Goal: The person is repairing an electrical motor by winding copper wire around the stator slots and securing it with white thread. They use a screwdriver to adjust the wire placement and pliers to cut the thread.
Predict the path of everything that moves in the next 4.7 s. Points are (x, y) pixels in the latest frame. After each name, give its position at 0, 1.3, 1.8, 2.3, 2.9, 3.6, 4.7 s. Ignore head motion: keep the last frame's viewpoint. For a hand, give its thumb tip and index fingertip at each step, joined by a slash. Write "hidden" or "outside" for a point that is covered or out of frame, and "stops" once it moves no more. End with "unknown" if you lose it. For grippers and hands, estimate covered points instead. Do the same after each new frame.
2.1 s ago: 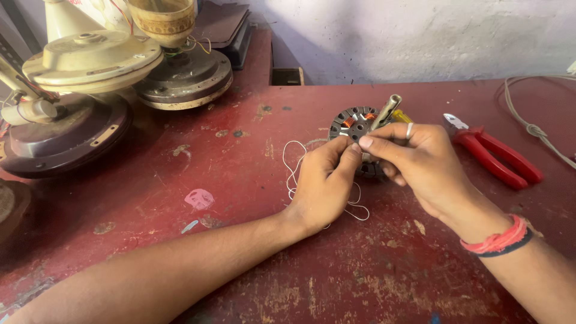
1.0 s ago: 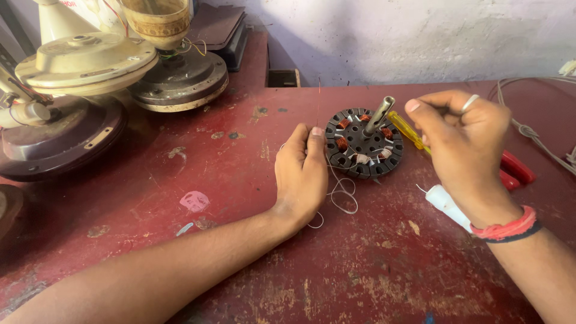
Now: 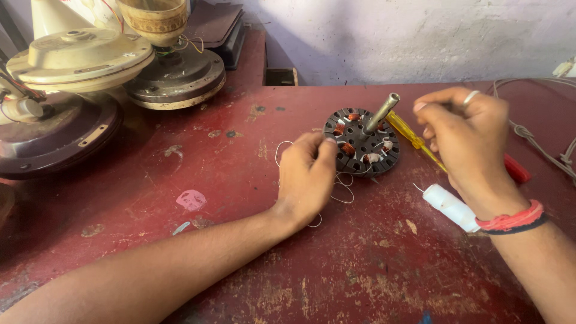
length of white thread: (341, 184) (341, 185) (336, 181) (337, 181) (314, 185) (315, 188) (284, 176)
left hand: (329, 140)/(329, 156) (335, 155)/(333, 177) (332, 147)/(331, 165) (330, 149)/(333, 171) (312, 125)/(313, 141) (323, 129)/(318, 139) (343, 142)/(350, 160)
right hand: (423, 107)/(418, 103) (370, 176)/(369, 166) (366, 177)/(363, 168) (365, 173)/(356, 157) (380, 147)/(377, 139) (360, 166)/(359, 157) (363, 152)/(354, 159)

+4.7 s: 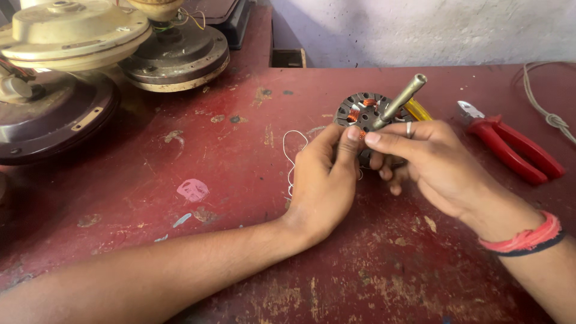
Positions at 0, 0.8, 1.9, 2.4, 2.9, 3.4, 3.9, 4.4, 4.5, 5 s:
length of white thread: (292, 167) (288, 150) (346, 173) (308, 198) (319, 169) (343, 173) stops
yellow screwdriver: (419, 112) (419, 112) hidden hidden (438, 132) outside (547, 92) (462, 218) (452, 220) (409, 220)
left hand: (357, 129)/(363, 149) (357, 135)/(351, 157) (359, 125)/(360, 126) (390, 130)/(401, 139) (335, 98)/(333, 102) (342, 141)/(340, 143) (348, 132)/(353, 120) (345, 123)/(353, 120) (346, 121)/(355, 118) (351, 124)/(358, 119)
right hand: (377, 141)/(367, 148) (396, 125)/(392, 123) (404, 112)/(400, 107) (421, 120)/(414, 115) (451, 151)/(457, 150) (571, 31)/(538, 58) (495, 81)/(512, 75) (393, 172)/(405, 168) (389, 178)/(400, 171) (373, 175)/(390, 174)

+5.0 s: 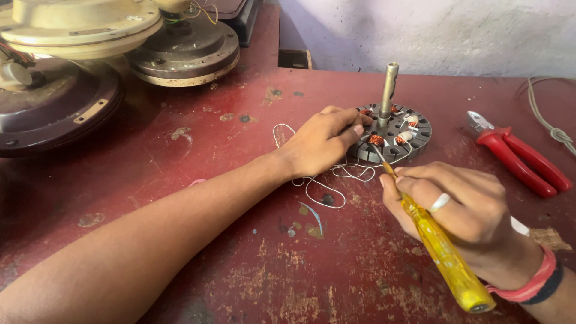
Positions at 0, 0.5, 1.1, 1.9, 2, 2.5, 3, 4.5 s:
yellow screwdriver: (429, 230) (399, 232) (491, 167) (465, 193) (463, 200) (433, 204) (410, 231) (466, 150)
left hand: (360, 129)/(366, 124) (360, 131)/(367, 124) (371, 135)/(368, 130) (373, 138)/(373, 131) (373, 137)/(373, 132) (368, 136)/(372, 129) (367, 138)/(370, 130) (371, 125)/(372, 141)
right hand: (385, 181)/(404, 182) (376, 198)/(384, 197) (419, 144)/(434, 150) (410, 154)/(420, 159) (407, 156)/(415, 157) (389, 164)/(411, 168) (383, 185)/(396, 184) (463, 165)/(477, 166)

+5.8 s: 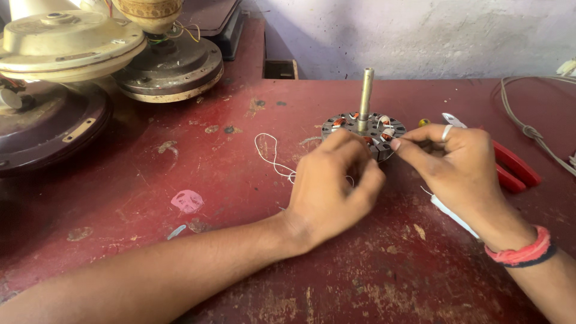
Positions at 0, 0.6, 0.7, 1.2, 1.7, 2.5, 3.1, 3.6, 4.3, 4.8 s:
left hand: (375, 167)/(363, 168) (349, 146)/(338, 163) (343, 145)/(337, 163) (342, 143)/(341, 160) (345, 135)/(347, 152) (335, 128)/(332, 143) (352, 132)/(351, 149) (332, 135)/(336, 138) (352, 150)/(343, 156) (356, 164)/(347, 163)
right hand: (397, 145)/(397, 141) (378, 174)/(376, 155) (377, 176)/(372, 158) (376, 177)/(373, 159) (376, 177)/(371, 157) (365, 171)/(368, 151) (354, 164)/(357, 146) (364, 167)/(365, 155) (363, 167)/(361, 153) (375, 160)/(369, 141)

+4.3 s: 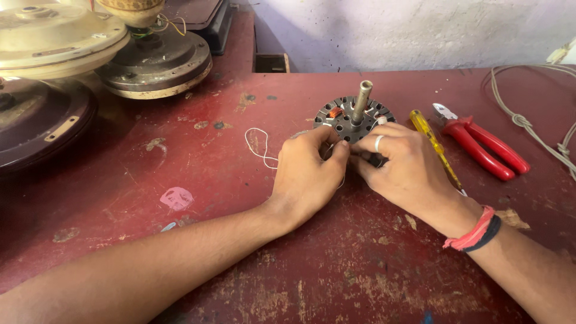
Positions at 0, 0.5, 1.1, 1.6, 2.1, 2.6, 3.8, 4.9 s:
length of white thread: (265, 156) (265, 156) (265, 156) (265, 156) (268, 157) (281, 167) (268, 158) (269, 158)
left hand: (343, 143)/(335, 150) (349, 156)/(340, 156) (352, 161)/(345, 157) (356, 161)/(350, 164) (359, 179)/(353, 180) (374, 200)/(379, 188) (352, 144)/(351, 157) (355, 147)/(353, 156)
right hand: (355, 159)/(353, 146) (367, 153)/(361, 133) (374, 140)/(375, 137) (391, 136)/(391, 135) (411, 148)/(406, 158) (381, 176)/(370, 167) (364, 173)/(364, 150) (382, 145)/(381, 151)

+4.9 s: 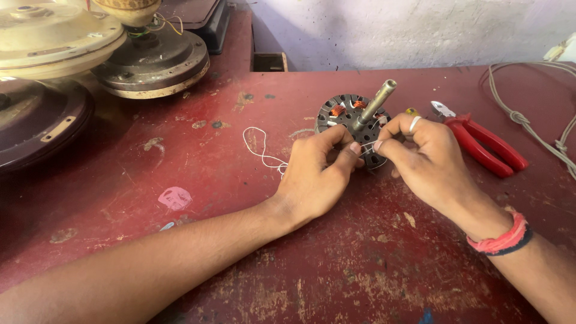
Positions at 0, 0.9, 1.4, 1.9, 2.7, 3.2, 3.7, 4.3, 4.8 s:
length of white thread: (267, 157) (267, 157) (266, 157) (338, 163) (393, 220) (385, 198) (378, 201) (392, 210) (380, 222)
left hand: (354, 145)/(352, 155) (350, 141)/(350, 153) (350, 149)/(344, 134) (386, 234)/(379, 217) (393, 187)/(379, 194) (406, 292)/(410, 286) outside (397, 198)/(366, 227) (369, 197)/(365, 199)
right hand: (380, 143)/(379, 149) (373, 170)/(367, 154) (373, 195)/(377, 197) (397, 276)/(410, 284) (457, 293)/(474, 298) (494, 287)/(489, 281) (372, 196)/(382, 211) (468, 319)/(467, 308) (393, 172)/(383, 149)

